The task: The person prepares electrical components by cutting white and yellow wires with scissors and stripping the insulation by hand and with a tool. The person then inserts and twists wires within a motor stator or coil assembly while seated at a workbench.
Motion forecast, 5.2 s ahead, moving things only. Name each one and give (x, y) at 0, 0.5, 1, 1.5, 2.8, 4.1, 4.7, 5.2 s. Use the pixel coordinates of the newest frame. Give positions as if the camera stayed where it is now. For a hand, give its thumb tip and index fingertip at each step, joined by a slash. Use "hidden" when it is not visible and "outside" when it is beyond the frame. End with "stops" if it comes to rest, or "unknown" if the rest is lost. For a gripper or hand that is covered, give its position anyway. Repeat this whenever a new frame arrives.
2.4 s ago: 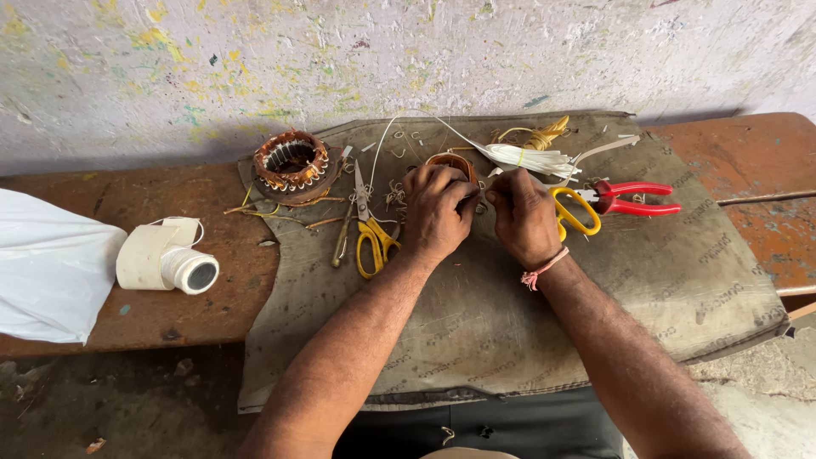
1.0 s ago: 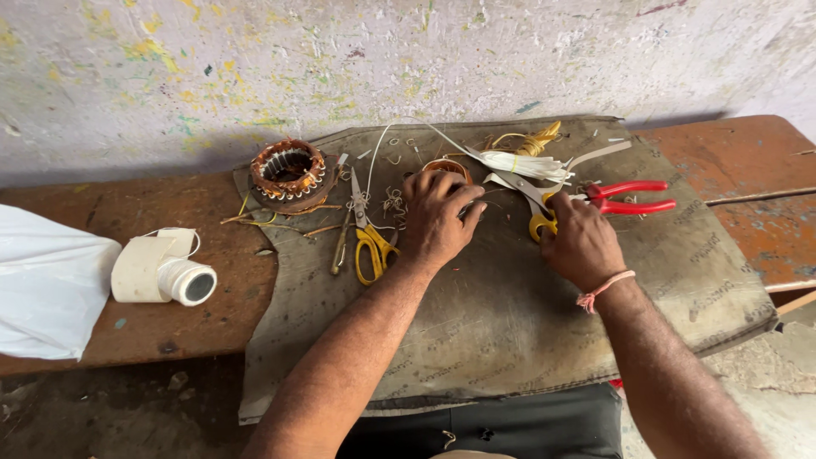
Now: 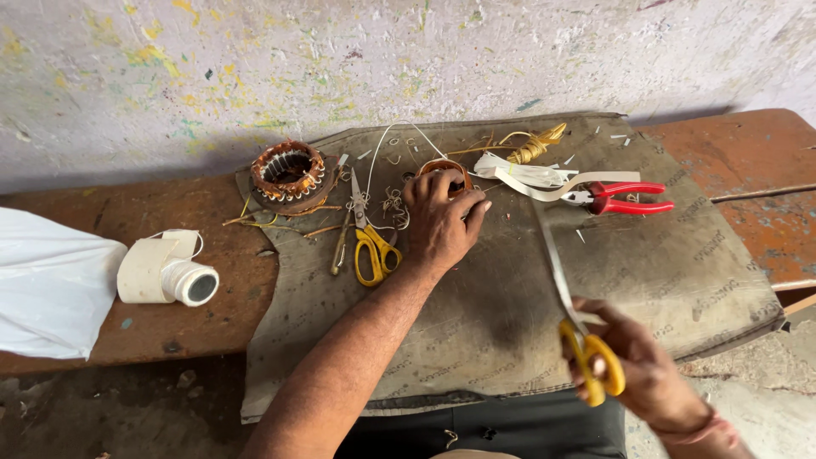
large yellow-handled scissors: (571, 319) (531, 320) (523, 314) (526, 316) (619, 176) stops
left hand: (487, 206)/(479, 198) (484, 207)/(478, 199) (483, 207)/(479, 197) (481, 207)/(479, 196) (446, 212)/(443, 207) (474, 206)/(459, 193) (440, 192)/(443, 175) (465, 209)/(457, 190)
right hand: (593, 361)/(571, 305) (527, 359)/(527, 305) (522, 350)/(525, 300) (526, 344)/(524, 301) (501, 132)/(493, 118) (494, 154)/(485, 139) (486, 197)/(471, 154) (474, 192)/(461, 164)

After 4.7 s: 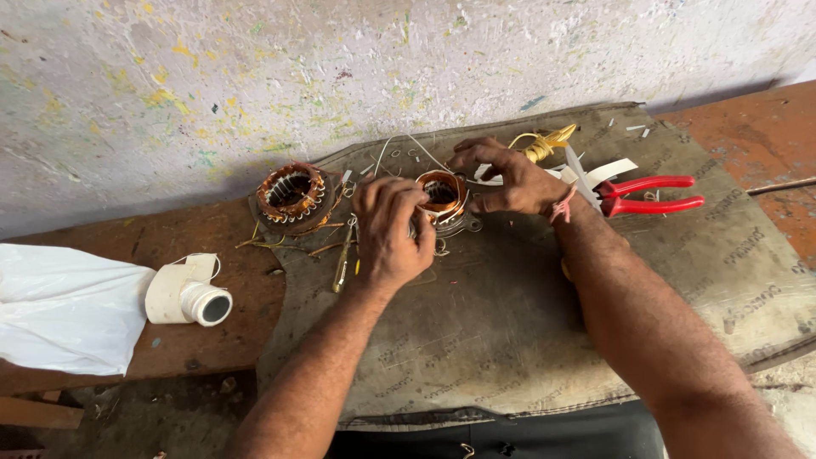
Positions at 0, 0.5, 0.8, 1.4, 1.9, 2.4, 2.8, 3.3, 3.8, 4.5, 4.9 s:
large yellow-handled scissors: (587, 191) (587, 191) (587, 191) (587, 191) (587, 191) (587, 191) (587, 191) (587, 191) (572, 243) (588, 242) (532, 244)
long white wire sleeve: (399, 135) (399, 135) (399, 135) (399, 135) (399, 135) (399, 135) (399, 135) (399, 135) (394, 137) (377, 113) (367, 110)
left hand: (424, 211)/(423, 196) (454, 225)/(443, 208) (438, 215)/(439, 214) (406, 216)/(393, 195) (389, 219)/(382, 202) (372, 218)/(366, 220) (291, 202)/(291, 205) (328, 263)/(319, 264) (370, 222)/(363, 221) (347, 177)/(327, 178) (303, 148)/(300, 137)
right hand: (474, 212)/(455, 169) (465, 207)/(452, 179) (462, 207)/(452, 178) (480, 164)/(481, 158) (481, 218)/(487, 214) (490, 208)/(494, 202) (488, 201)/(491, 196) (566, 155)/(566, 146) (588, 263)/(606, 257) (607, 246)/(617, 225) (566, 279)/(577, 208)

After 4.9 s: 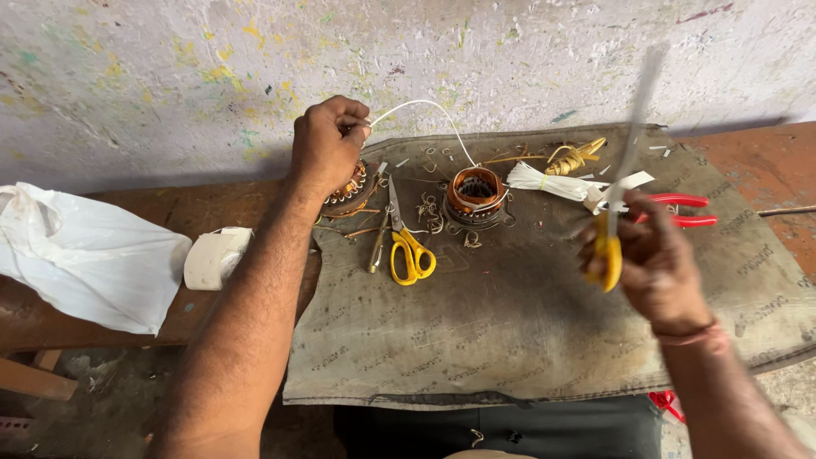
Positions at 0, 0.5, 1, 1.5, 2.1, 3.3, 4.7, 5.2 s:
large yellow-handled scissors: (615, 204) (457, 253) (461, 249) (454, 250) (451, 250) (455, 246) (605, 179) (615, 194)
long white wire sleeve: (423, 101) (443, 113) (442, 113) (439, 120) (449, 122) (453, 114) (389, 214) (389, 214)
short white sleeve piece: hidden hidden hidden hidden hidden hidden (369, 198) (460, 246)
left hand: (365, 127)/(363, 117) (374, 153)/(373, 131) (375, 241)/(376, 222) (402, 163)/(395, 156) (394, 155)/(394, 149) (395, 155)/(394, 150) (372, 217)/(368, 214) (449, 259)/(452, 249)
right hand: (608, 262)/(622, 199) (468, 292)/(452, 240) (471, 285)/(457, 239) (473, 292)/(455, 244) (463, 285)/(452, 245) (483, 280)/(455, 252) (597, 212)/(607, 202) (474, 274)/(470, 247)

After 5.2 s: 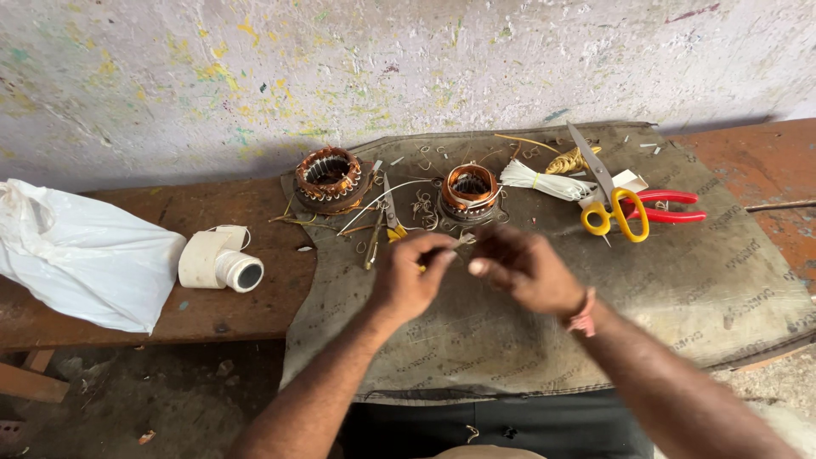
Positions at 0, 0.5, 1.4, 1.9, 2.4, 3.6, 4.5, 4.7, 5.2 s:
short white sleeve piece: (462, 241) (521, 223) hidden hidden hidden hidden hidden hidden hidden
left hand: (451, 254)/(453, 244) (410, 216)/(409, 201) (477, 210)/(466, 198) (490, 186)/(480, 198) (509, 165)/(501, 170) (424, 202)/(434, 186) (461, 194)/(454, 191) (465, 198)/(454, 200) (453, 138)/(449, 148)
right hand: (475, 269)/(471, 242) (521, 216)/(511, 221) (523, 214)/(517, 217) (527, 214)/(517, 222) (525, 213)/(518, 220) (476, 267)/(481, 259) (505, 234)/(508, 240) stops

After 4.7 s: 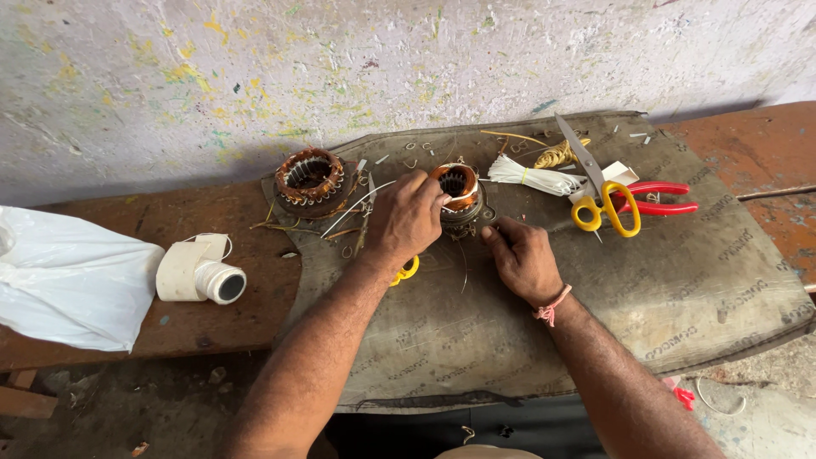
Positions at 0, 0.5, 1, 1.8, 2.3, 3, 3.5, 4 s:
short white sleeve piece: hidden hidden hidden (493, 139) (487, 147) (485, 149) (484, 150) (481, 162)
left hand: (443, 194)/(432, 198) (422, 136)/(419, 146) (460, 163)/(460, 158) (462, 174)/(456, 175) (462, 188)/(455, 191) (460, 191)/(451, 196) (459, 191)/(452, 195) (464, 184)/(456, 186)
right hand: (485, 230)/(488, 237) (485, 228)/(487, 234) (510, 211)/(506, 204) (494, 145)/(495, 130) (487, 152)/(488, 137) (485, 156)/(487, 138) (484, 157)/(486, 139) (479, 170)/(484, 160)

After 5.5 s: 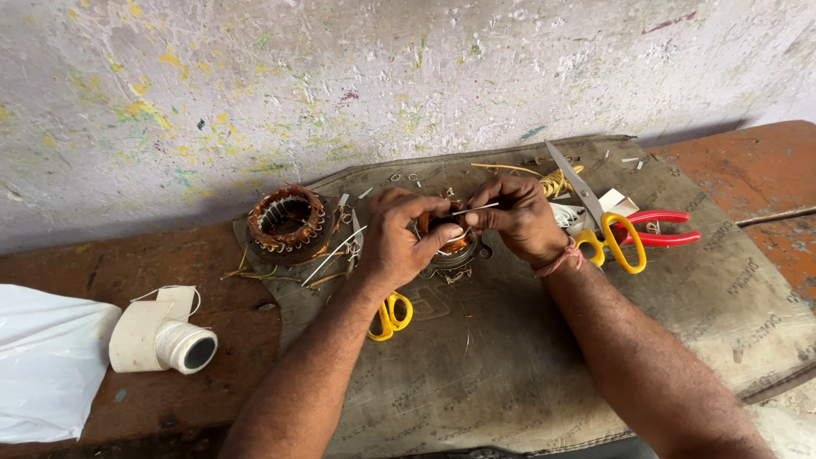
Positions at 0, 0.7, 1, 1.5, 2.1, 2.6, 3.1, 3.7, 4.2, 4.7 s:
short white sleeve piece: (476, 209) (474, 212) (474, 208) (467, 215) (456, 211) (444, 225) (443, 230) hidden hidden hidden
left hand: (457, 230)/(445, 216) (454, 229)/(442, 219) (443, 228)/(435, 222) (442, 227)/(435, 222) (445, 232)/(437, 218) (445, 233)/(440, 223) (459, 237)/(451, 210) (449, 221)/(448, 218) (433, 215)/(432, 213) (434, 216)/(433, 213)
right hand: (472, 219)/(478, 209) (470, 221)/(470, 210) (472, 216)/(472, 207) (459, 226)/(462, 218) (485, 196)/(477, 196) (492, 199)/(488, 203) (491, 195)/(483, 197) (541, 152)/(525, 156) (482, 223)/(483, 203) (521, 167)/(528, 157)

